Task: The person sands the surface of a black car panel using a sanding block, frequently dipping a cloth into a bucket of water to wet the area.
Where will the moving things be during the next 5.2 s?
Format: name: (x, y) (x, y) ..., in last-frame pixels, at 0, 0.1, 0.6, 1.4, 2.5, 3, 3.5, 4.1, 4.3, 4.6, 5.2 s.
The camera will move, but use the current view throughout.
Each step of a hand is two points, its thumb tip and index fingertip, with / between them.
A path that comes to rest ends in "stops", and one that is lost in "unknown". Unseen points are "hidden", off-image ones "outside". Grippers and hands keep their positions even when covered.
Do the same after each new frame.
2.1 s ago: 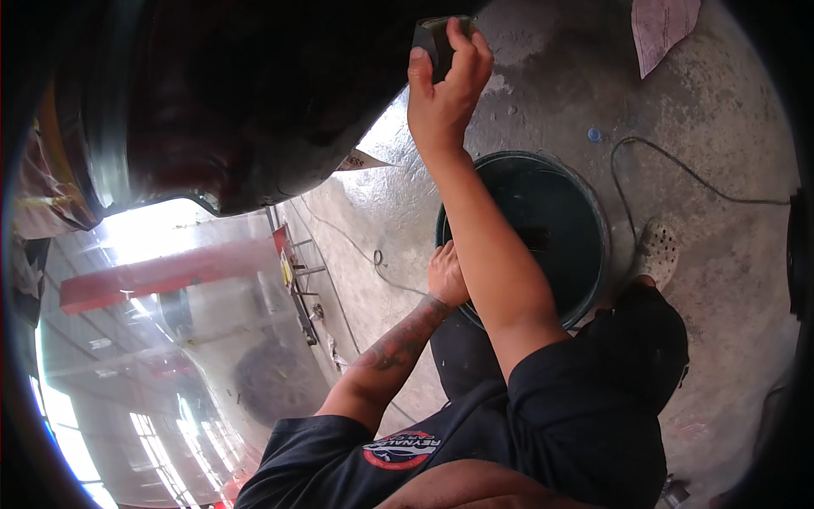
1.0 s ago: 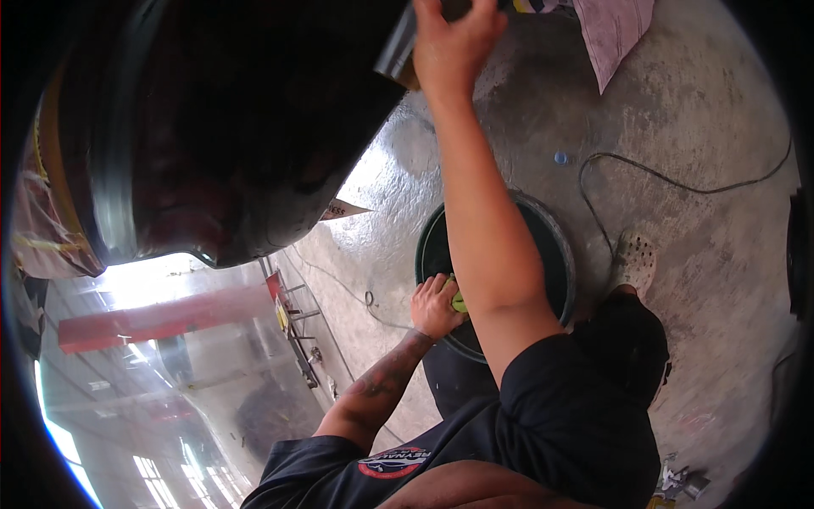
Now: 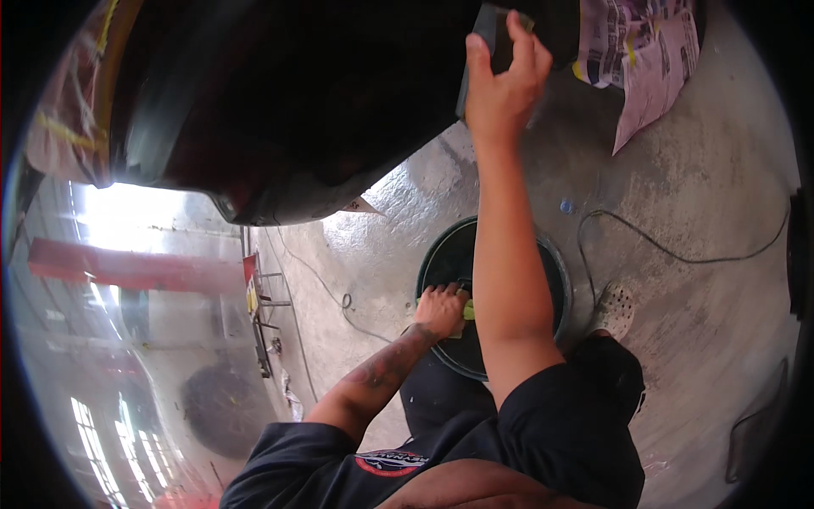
dark sanding block with sandpaper: (493, 51) (453, 79) (510, 127) (500, 24) (398, 89) (428, 81) (453, 59) (472, 70) (450, 60) (461, 88) (447, 106)
yellow-green cloth: (464, 313) (454, 325) (467, 279) (315, 38) hidden (402, 298) (434, 319) (436, 321) (435, 321) hidden hidden
left hand: (462, 311)/(460, 296) (467, 308)/(463, 295) (459, 288)/(463, 264) (276, 36)/outside (440, 318)/(441, 300) stops
right hand: (463, 43)/(502, 17) (427, 73)/(460, 38) (498, 107)/(521, 85) (460, 28)/(497, 10) (376, 97)/(407, 64) (407, 74)/(448, 50) (439, 33)/(489, 28) (499, 30)/(527, 42) (488, 14)/(522, 25) (452, 68)/(494, 71) (439, 77)/(483, 75)

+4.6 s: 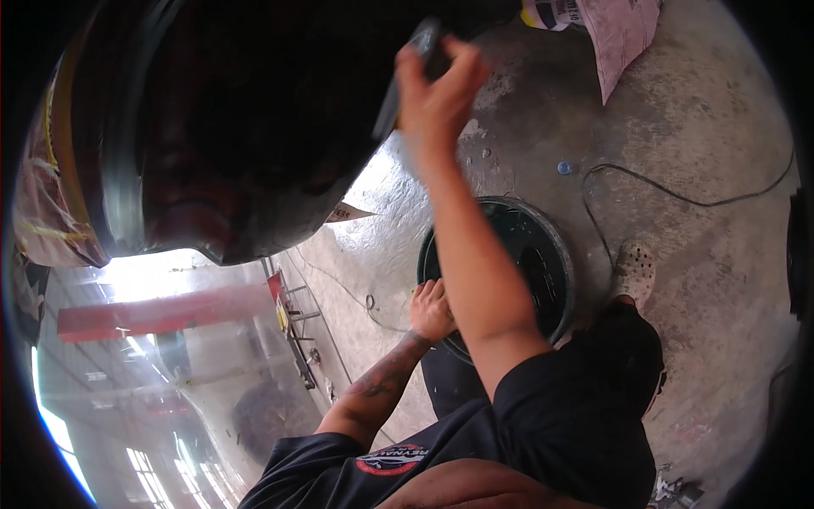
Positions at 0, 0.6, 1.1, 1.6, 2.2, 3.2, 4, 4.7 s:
dark sanding block with sandpaper: (412, 70) (403, 93) (422, 73) (450, 58) (443, 60) (352, 88) (326, 75) (346, 85)
yellow-green cloth: hidden hidden hidden (456, 309) (457, 306) (420, 293) (464, 308) hidden
right hand: (394, 52)/(446, 41) (384, 66)/(434, 49) (406, 52)/(449, 40) (425, 48)/(462, 31) (458, 14)/(486, 15) (345, 89)/(368, 48) (312, 99)/(321, 59) (314, 111)/(337, 70)

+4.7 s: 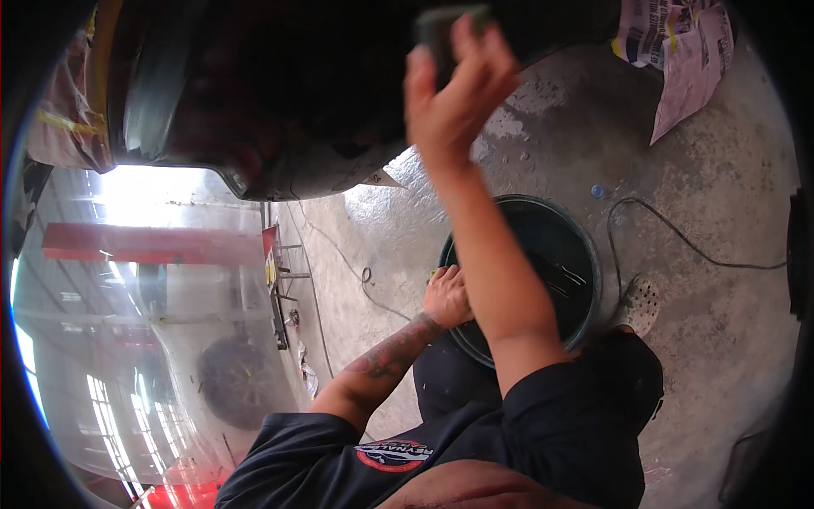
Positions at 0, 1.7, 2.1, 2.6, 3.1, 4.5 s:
dark sanding block with sandpaper: (448, 45) (415, 164) (404, 160) (472, 103) (542, 38) (371, 67)
yellow-green cloth: hidden (494, 297) (486, 297) (433, 275) (480, 297) (498, 288)
left hand: (472, 301)/(475, 281) (483, 300)/(491, 275) (476, 301)/(474, 276) (473, 294)/(476, 278) (472, 300)/(482, 280) (490, 293)/(500, 273)
right hand: (402, 59)/(445, 26) (394, 168)/(425, 146) (385, 162)/(418, 139) (452, 94)/(492, 79) (516, 28)/(558, 18) (352, 83)/(365, 39)

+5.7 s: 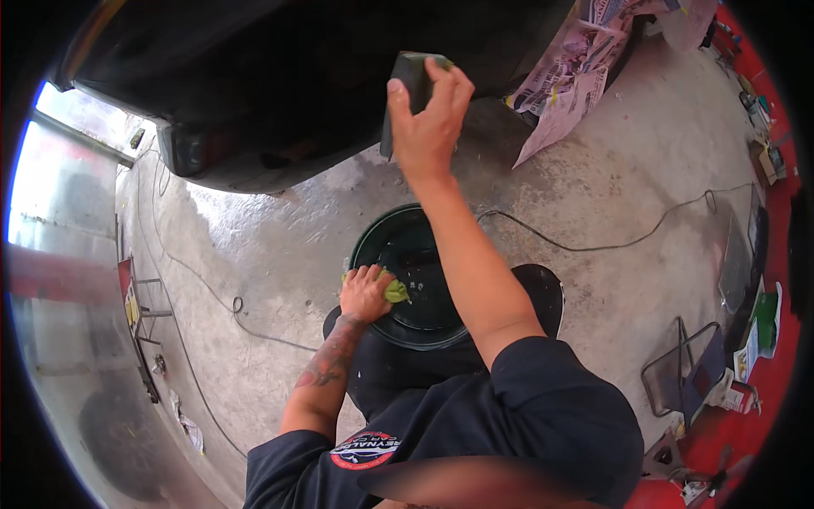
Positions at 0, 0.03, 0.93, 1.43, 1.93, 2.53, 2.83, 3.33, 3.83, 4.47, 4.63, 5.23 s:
dark sanding block with sandpaper: (410, 89) (412, 87) (493, 13) (502, 5) outside outside outside outside (541, 19) outside (546, 13) (521, 57)
right hand: (423, 62)/(460, 46) (410, 69)/(447, 49) (460, 1)/outside outside outside outside outside outside (526, 6)/outside outside outside (510, 47)/(533, 34)

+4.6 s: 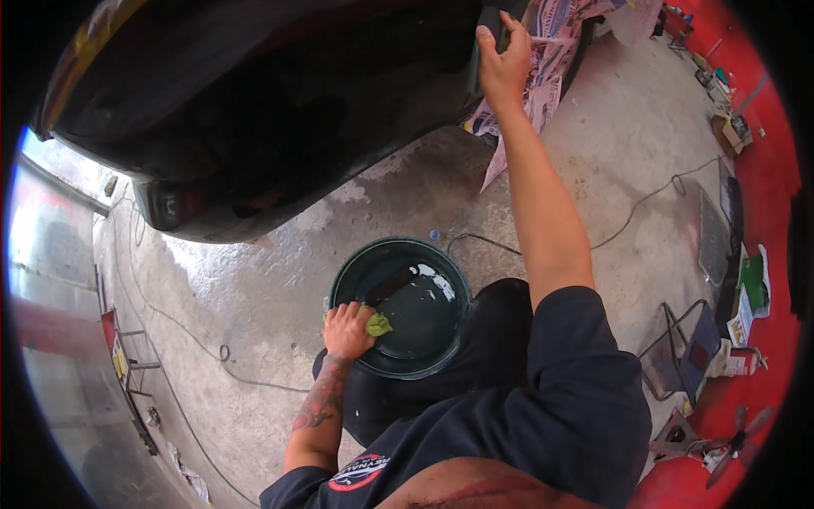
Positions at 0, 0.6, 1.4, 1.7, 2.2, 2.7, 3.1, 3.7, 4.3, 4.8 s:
dark sanding block with sandpaper: (492, 36) (472, 83) (480, 39) (481, 29) (482, 12) (209, 131) (411, 46) (404, 75) (329, 143) (286, 147)
right hand: (486, 22)/(507, 9) (460, 75)/(482, 58) (467, 29)/(490, 12) outside outside (217, 150)/(203, 115) (384, 36)/(428, 16) (387, 55)/(424, 41) (312, 145)/(341, 110) (277, 155)/(303, 116)

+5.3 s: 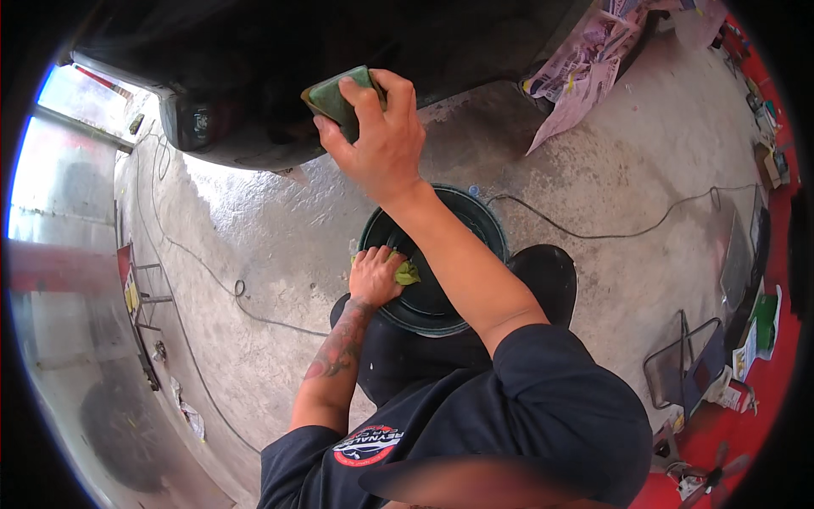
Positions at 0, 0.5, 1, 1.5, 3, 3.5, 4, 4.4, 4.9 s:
dark sanding block with sandpaper: (341, 102) (498, 37) (368, 94) (472, 46) (539, 31) (523, 28) (547, 3) outside hidden
right hand: (339, 100)/(368, 63) (496, 18)/(531, 9) (353, 104)/(379, 67) (462, 35)/(496, 21) (524, 12)/(550, 12) (512, 8)/(545, 10) outside (310, 5)/outside outside

